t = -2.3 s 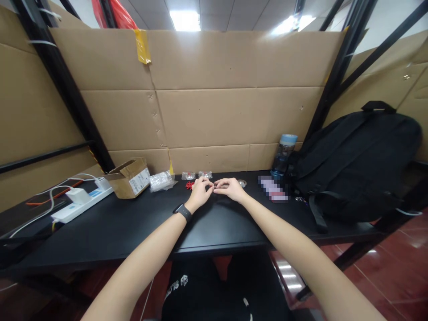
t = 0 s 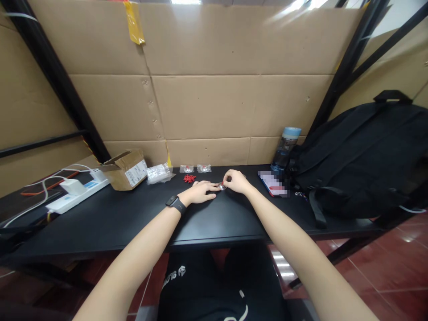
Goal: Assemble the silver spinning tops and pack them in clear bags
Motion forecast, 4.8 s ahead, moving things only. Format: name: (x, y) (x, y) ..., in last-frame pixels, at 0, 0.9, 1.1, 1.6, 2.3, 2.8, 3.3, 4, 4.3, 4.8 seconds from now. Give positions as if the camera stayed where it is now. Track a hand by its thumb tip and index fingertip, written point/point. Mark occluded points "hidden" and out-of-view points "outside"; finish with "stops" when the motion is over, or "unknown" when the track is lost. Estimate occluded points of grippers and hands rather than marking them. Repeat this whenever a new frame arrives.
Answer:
silver spinning top disc: hidden hidden hidden hidden (239, 176) (239, 177) (239, 176) (239, 175) (237, 173) (226, 170)
left hand: (215, 196)/(223, 190) (215, 195)/(222, 190) (215, 195)/(222, 190) (204, 182)/(207, 178) (193, 181)/(191, 176) (191, 179)/(190, 176) (191, 179)/(191, 177) (191, 177)/(191, 178) (190, 171)/(192, 171) (205, 176)/(204, 175)
right hand: (226, 182)/(225, 183) (230, 181)/(229, 182) (231, 180)/(229, 182) (237, 175)/(235, 171) (239, 180)/(235, 174) (238, 180)/(236, 175) (240, 180)/(236, 175) (240, 179)/(236, 174) (238, 178)/(235, 169) (226, 178)/(224, 167)

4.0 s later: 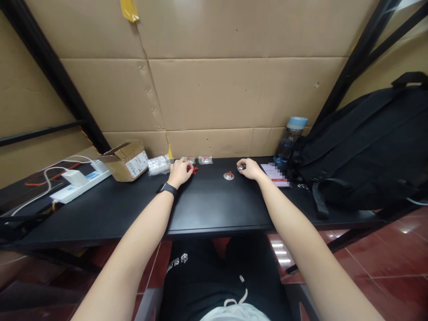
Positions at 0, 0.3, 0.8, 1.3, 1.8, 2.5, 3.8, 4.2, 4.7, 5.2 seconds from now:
silver spinning top disc: (240, 167) (239, 165) (228, 162) (217, 165) (217, 168) (216, 169) (215, 171) (214, 172) (216, 171) (217, 180)
small red plastic stem: hidden hidden (203, 166) (213, 166) (215, 168) hidden hidden hidden (215, 170) (218, 176)
left hand: (192, 169)/(192, 170) (191, 163)/(193, 163) (206, 168)/(205, 167) (213, 169)/(213, 170) (215, 170)/(214, 170) (214, 172)/(215, 172) (213, 172)/(214, 173) (212, 173)/(213, 174) (213, 172)/(214, 173) (208, 171)/(213, 169)
right hand: (241, 171)/(237, 166) (240, 170)/(237, 161) (227, 169)/(225, 159) (218, 175)/(219, 161) (218, 177)/(218, 162) (216, 178)/(217, 163) (215, 179)/(216, 166) (213, 179)/(216, 168) (217, 171)/(217, 173) (219, 175)/(220, 178)

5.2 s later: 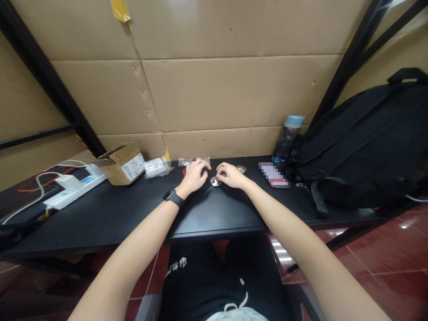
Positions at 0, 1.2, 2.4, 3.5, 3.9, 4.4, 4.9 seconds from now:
silver spinning top with red stem: hidden (226, 177) (217, 170) (215, 179) stops
silver spinning top disc: (215, 181) (214, 179) (208, 169) (212, 179) stops
small red plastic stem: (216, 177) (211, 178) (204, 168) (210, 178) (210, 178) (211, 178) hidden
left hand: (206, 172)/(211, 170) (211, 178)/(211, 180) (210, 171)/(209, 171) (213, 179)/(211, 179) stops
right hand: (217, 176)/(218, 179) (229, 176)/(229, 176) (218, 169)/(219, 170) (213, 178)/(214, 175) (215, 183)/(212, 175) stops

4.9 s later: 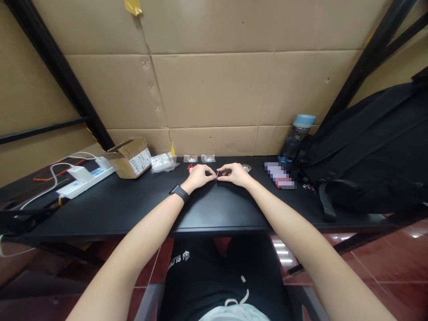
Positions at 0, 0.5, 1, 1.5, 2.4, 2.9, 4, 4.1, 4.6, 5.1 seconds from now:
silver spinning top with red stem: (217, 177) (218, 176) (218, 176) (219, 175) (219, 175) (219, 175) (236, 161) (235, 163) (238, 171) (237, 174)
silver spinning top disc: (216, 177) (217, 176) (217, 176) (218, 176) (217, 176) (216, 176) (234, 162) (233, 163) (236, 173) (235, 174)
small red plastic stem: hidden hidden hidden hidden (214, 178) (214, 178) (231, 164) (230, 166) hidden hidden
small clear plastic bag: hidden hidden hidden hidden (162, 161) (159, 161) (228, 177) (228, 177) (227, 177) (224, 175)
left hand: (215, 177)/(215, 176) (215, 179)/(218, 179) (217, 179)/(218, 180) (218, 177)/(217, 178) (160, 168)/(162, 164) (161, 157)/(158, 157) (224, 179)/(226, 182) (225, 181)/(226, 184) (229, 192)/(234, 189) (227, 190)/(233, 186)
right hand: (218, 180)/(217, 172) (219, 179)/(218, 173) (218, 179)/(216, 173) (217, 182)/(217, 173) (217, 182)/(218, 173) (217, 182)/(218, 173) (233, 167)/(234, 158) (233, 168)/(233, 161) (238, 182)/(232, 173) (237, 184)/(234, 178)

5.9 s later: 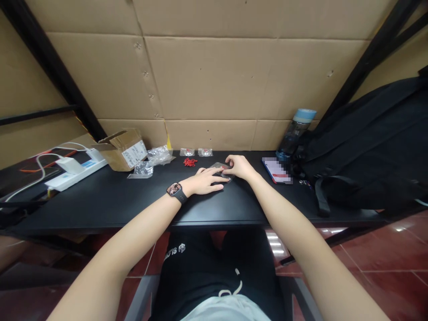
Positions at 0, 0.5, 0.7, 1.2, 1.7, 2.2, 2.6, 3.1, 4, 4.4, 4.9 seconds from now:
silver spinning top with red stem: (227, 166) hidden hidden hidden hidden (219, 169) hidden hidden hidden hidden hidden
small clear plastic bag: (219, 169) (223, 172) (220, 170) (219, 164) (217, 170) (218, 170) (215, 173) (215, 152) (221, 151) stops
left hand: (223, 187)/(229, 182) (213, 179)/(221, 175) (211, 173)/(217, 165) (212, 167)/(211, 166) (208, 171)/(216, 169) (211, 170)/(213, 169) (211, 172)/(214, 166) (187, 156)/(189, 154) (193, 164)/(195, 167) (199, 159)/(202, 163) (204, 166)/(205, 167)
right hand: (223, 172)/(226, 165) (225, 167)/(224, 165) (232, 172)/(227, 166) (226, 169)/(227, 167) (226, 173)/(220, 169) (223, 168)/(220, 167) (219, 176)/(216, 170) (223, 155)/(220, 152) (241, 164)/(239, 157) (243, 164)/(241, 162) (243, 165)/(241, 162)

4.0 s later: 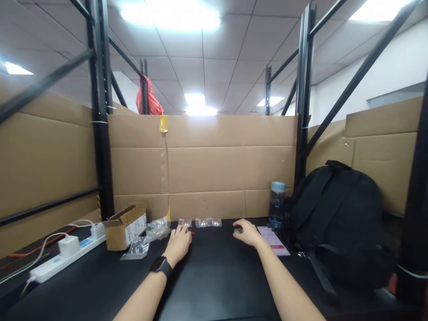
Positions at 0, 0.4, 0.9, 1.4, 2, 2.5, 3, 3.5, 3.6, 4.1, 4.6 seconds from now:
silver spinning top disc: (237, 232) (239, 232) (239, 230) (230, 227) (223, 231) (213, 234) (209, 233) (209, 234) (208, 234) (207, 233) (208, 237)
small red plastic stem: hidden hidden (200, 238) (207, 245) (203, 247) (207, 237) (207, 232) (207, 233) (207, 233) stops
left hand: (189, 238)/(190, 240) (195, 232)/(198, 236) (200, 240)/(200, 240) (207, 250)/(209, 246) (203, 247)/(202, 249) (207, 239)/(208, 240) (206, 234)/(206, 235) (207, 235)/(207, 236) (207, 235)/(208, 236) (206, 233)/(206, 236) (207, 236)/(207, 243)
right hand: (236, 235)/(234, 226) (238, 234)/(236, 231) (238, 235)/(236, 232) (231, 232)/(228, 227) (223, 236)/(221, 229) (214, 243)/(213, 227) (210, 244)/(211, 226) (209, 244)/(211, 227) (209, 245)/(211, 228) (209, 239)/(208, 233) (210, 238)/(210, 239)

